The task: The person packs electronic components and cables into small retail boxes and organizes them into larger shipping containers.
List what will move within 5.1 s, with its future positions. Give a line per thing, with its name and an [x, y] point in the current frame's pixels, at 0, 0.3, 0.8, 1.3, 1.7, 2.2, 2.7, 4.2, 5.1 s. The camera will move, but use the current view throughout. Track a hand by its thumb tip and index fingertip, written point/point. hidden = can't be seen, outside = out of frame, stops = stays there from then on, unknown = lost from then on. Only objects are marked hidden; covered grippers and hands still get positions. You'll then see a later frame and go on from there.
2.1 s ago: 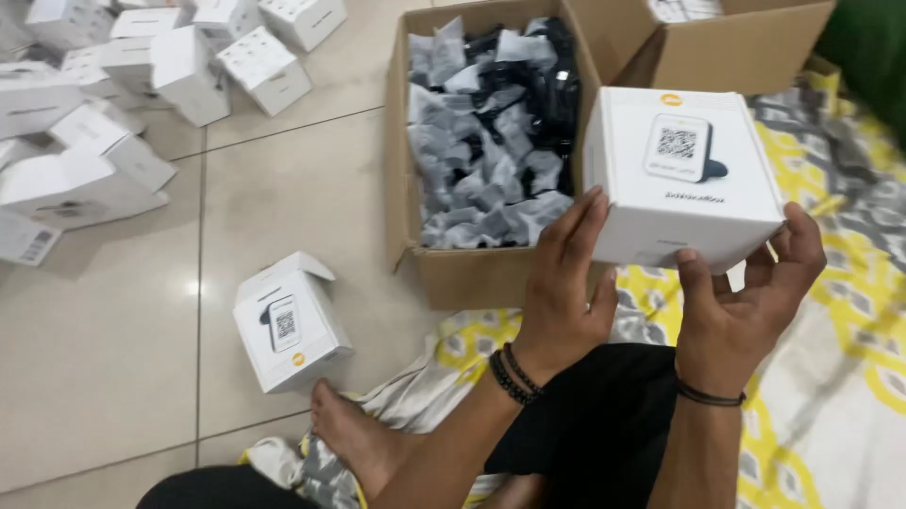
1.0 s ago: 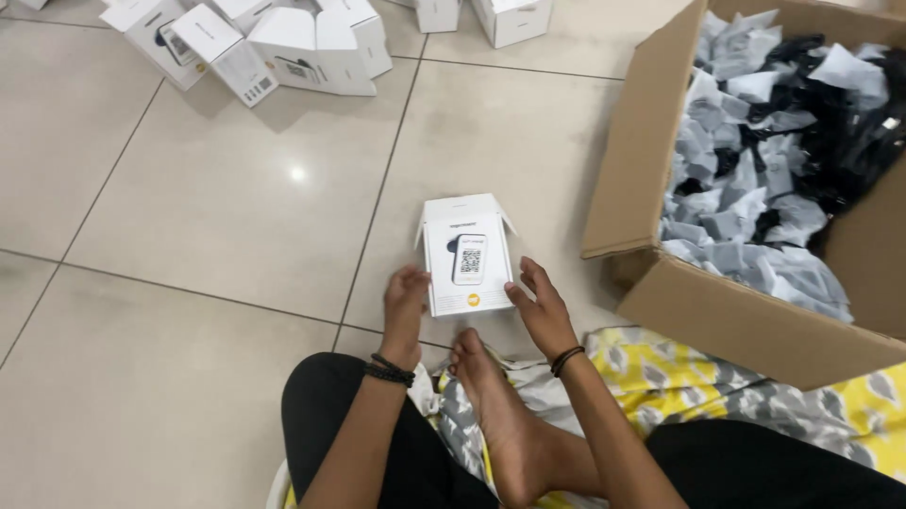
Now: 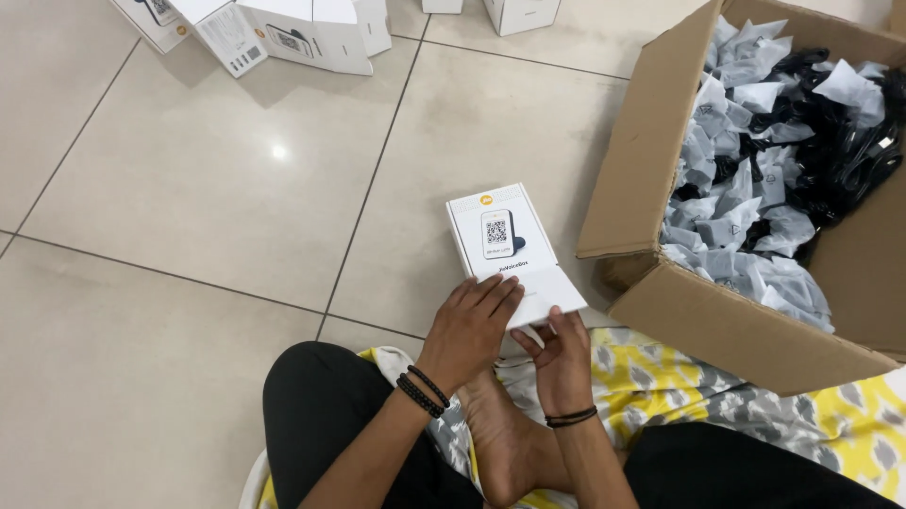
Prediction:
white retail box with QR picture: [507, 254] [529, 274] [524, 287] [523, 277] [518, 286] [529, 270] stops
white cardboard insert: hidden hidden [521, 290] [529, 284] [514, 249] [417, 271] stops
coiled black cable: hidden hidden hidden hidden hidden hidden hidden [558, 292] [529, 285]
plastic-wrapped power adapter: hidden hidden hidden hidden hidden hidden [827, 289] [570, 369] [539, 358]
left hand: [497, 331]/[518, 291] [511, 340]/[534, 315] [543, 214]/[560, 197] [508, 293]/[503, 274] [498, 280]/[478, 224] [407, 274]/[386, 237] [767, 209]/[759, 195] [530, 304]/[533, 308] [536, 333]/[533, 325]
right hand: [549, 313]/[544, 303] [516, 346]/[525, 325] [512, 360]/[509, 332] [509, 362]/[512, 332] [509, 361]/[512, 336] [549, 354]/[553, 327] [825, 271]/[828, 268] [586, 371]/[579, 371] [539, 381]/[550, 327]

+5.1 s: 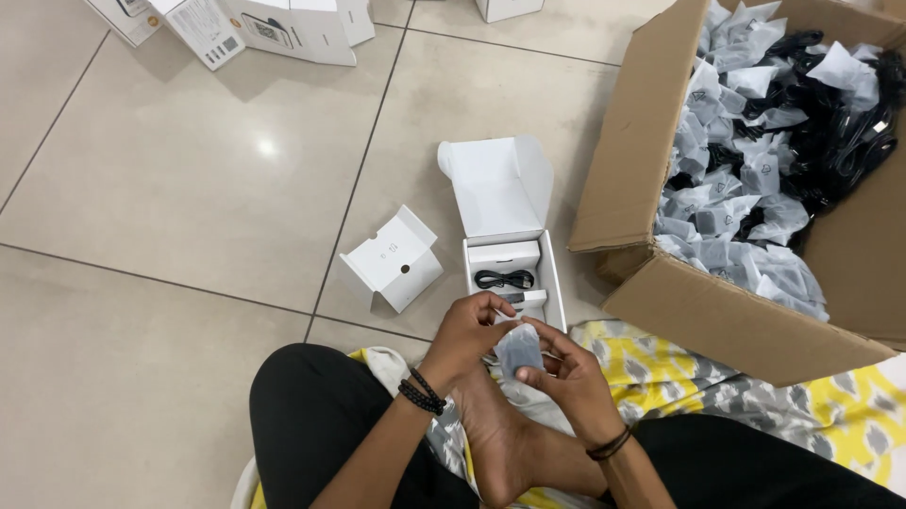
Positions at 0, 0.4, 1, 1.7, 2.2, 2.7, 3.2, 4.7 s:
white retail box with QR picture: [510, 262] [509, 254] [503, 253] [494, 250] [509, 253] [509, 253] [509, 253] [529, 278]
white cardboard insert: [394, 260] [394, 260] [394, 260] [394, 260] [387, 250] [520, 279] [514, 280] hidden
plastic-wrapped power adapter: [520, 351] [509, 282] [504, 265] [496, 265] [506, 271] hidden hidden hidden
left hand: [517, 325]/[514, 316] [484, 296]/[480, 250] [482, 302]/[476, 252] [482, 299]/[470, 251] [400, 286]/[366, 260] [469, 304]/[479, 277] [481, 299]/[473, 279] [456, 233]/[481, 232]
right hand: [520, 374]/[531, 318] [517, 278]/[513, 291] [509, 252]/[507, 268] [506, 273]/[510, 262] [422, 245]/[429, 221] [569, 289]/[575, 265] [556, 292]/[556, 276] [615, 234]/[563, 232]

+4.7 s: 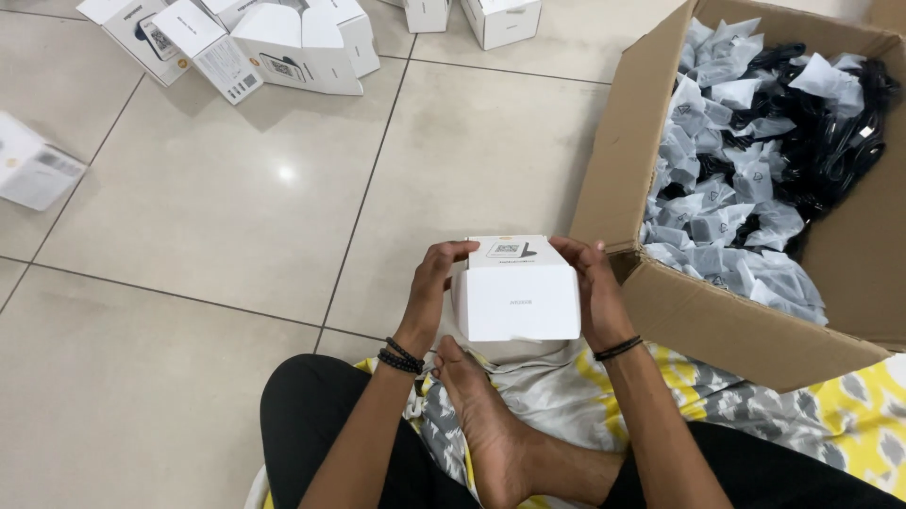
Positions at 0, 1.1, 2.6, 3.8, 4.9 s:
white retail box with QR picture: [518, 288] [533, 313] [779, 316] outside hidden
white retail box with QR picture: [34, 163] [34, 163] [34, 163] [517, 150] [506, 272]
left hand: [445, 248]/[473, 246] [460, 282]/[498, 249] [718, 344]/[713, 277] [547, 214]/[539, 166] [472, 263]/[461, 246]
right hand: [600, 243]/[552, 243] [645, 311]/[589, 260] [799, 382]/[897, 301] [637, 305]/[640, 263] [559, 313]/[557, 305]

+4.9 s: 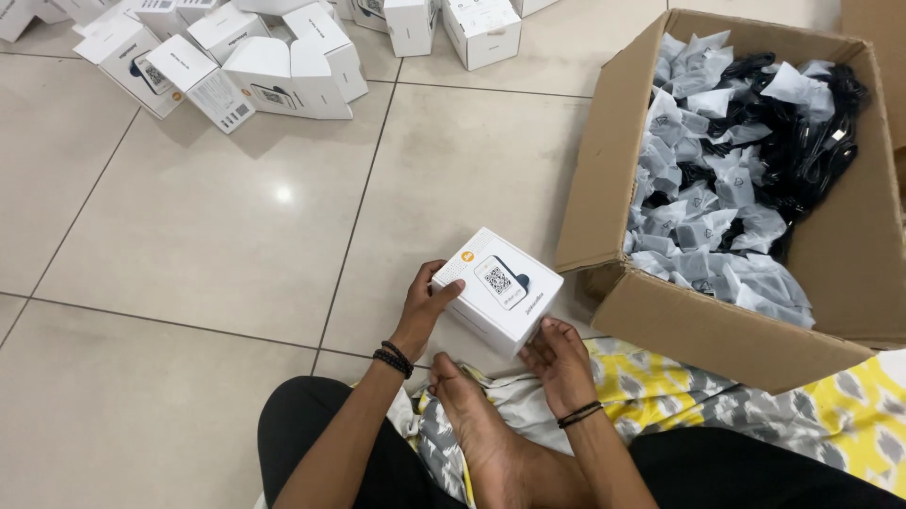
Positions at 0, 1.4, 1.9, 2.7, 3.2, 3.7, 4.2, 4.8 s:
white retail box with QR picture: [497, 288] [487, 245] [512, 287] [506, 289] [508, 304] [516, 293] [515, 281] [515, 281]
white cardboard insert: hidden hidden hidden [516, 303] [497, 269] [398, 282] [380, 290] [380, 290]
plastic-wrapped power adapter: hidden hidden hidden hidden hidden hidden [766, 288] [799, 263]
left hand: [459, 282]/[450, 266] [470, 320]/[482, 293] [495, 342]/[508, 324] [497, 327]/[493, 292] [489, 310]/[471, 249] [396, 307]/[367, 266] [648, 277]/[654, 252] [664, 170]/[660, 166]
right hand: [547, 328]/[546, 319] [515, 363]/[506, 328] [509, 350]/[512, 336] [510, 379]/[505, 367] [508, 376]/[500, 360] [502, 377]/[507, 345] [746, 283]/[753, 270] [793, 261]/[794, 257]

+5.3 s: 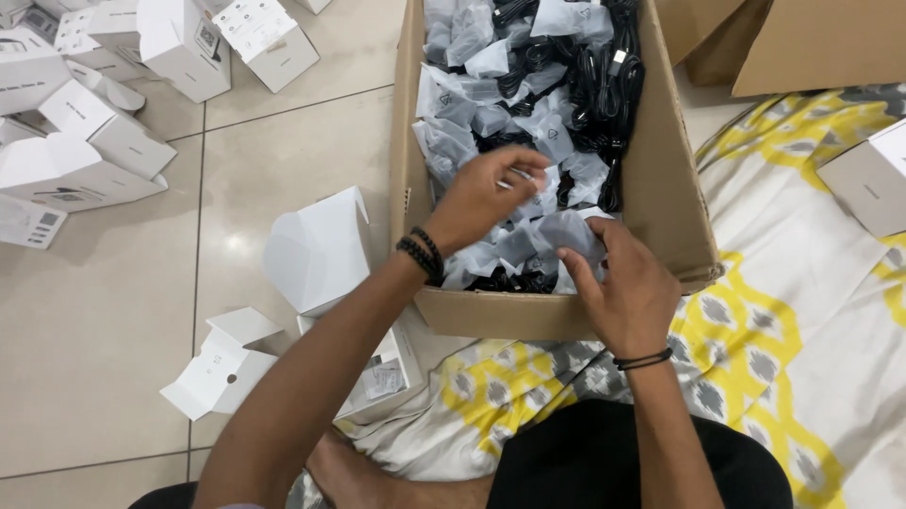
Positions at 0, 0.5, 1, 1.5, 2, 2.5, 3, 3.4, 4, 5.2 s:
white cardboard insert: [222, 368] [222, 368] [222, 368] [222, 368] [222, 368] [222, 368] [222, 368] [222, 368] [229, 369] [354, 363]
coiled black cable: hidden hidden [376, 296] [358, 345] [358, 345] [358, 345] [358, 345] [358, 345] [358, 345] hidden
plastic-wrapped power adapter: [569, 235] [569, 231] [591, 236] [388, 414] [384, 370] [367, 392] [395, 324] [385, 320] [368, 337] hidden
left hand: [541, 184]/[545, 168] [503, 165]/[504, 155] [338, 338]/[334, 323] [360, 437]/[343, 377] [359, 425]/[355, 397] [338, 386]/[349, 384] [347, 382]/[324, 341] [349, 382]/[331, 347] [222, 409]/[217, 386] [319, 394]/[305, 371]
right hand: [561, 250]/[592, 225] [566, 235]/[591, 216] [583, 247]/[613, 226] [390, 434]/[388, 385] [383, 412]/[384, 391] [372, 406]/[372, 382] [392, 321]/[398, 331] [382, 318]/[388, 311] [257, 362]/[253, 322] [402, 374]/[393, 346]

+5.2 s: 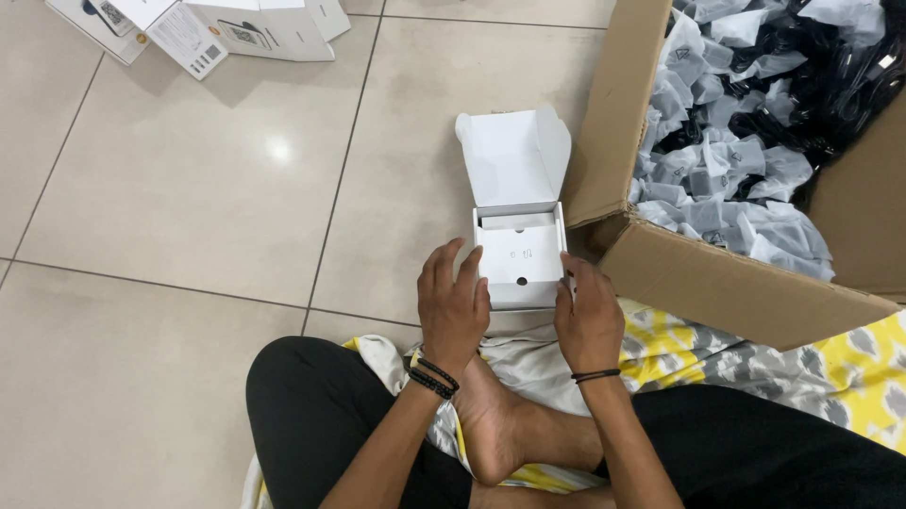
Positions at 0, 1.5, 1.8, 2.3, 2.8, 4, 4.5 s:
white retail box with QR picture: [518, 233] [511, 245] [505, 239] [521, 285] [530, 257] [658, 281] outside
left hand: [483, 280]/[476, 255] [459, 170]/[468, 171] [417, 186]/[455, 177] [491, 269]/[465, 231] [452, 266]/[471, 227] [619, 362]/[601, 283] outside
right hand: [563, 287]/[566, 258] [559, 173]/[540, 174] [613, 191]/[564, 181] [559, 267]/[566, 234] [615, 267]/[583, 228] [688, 368]/[767, 300] outside

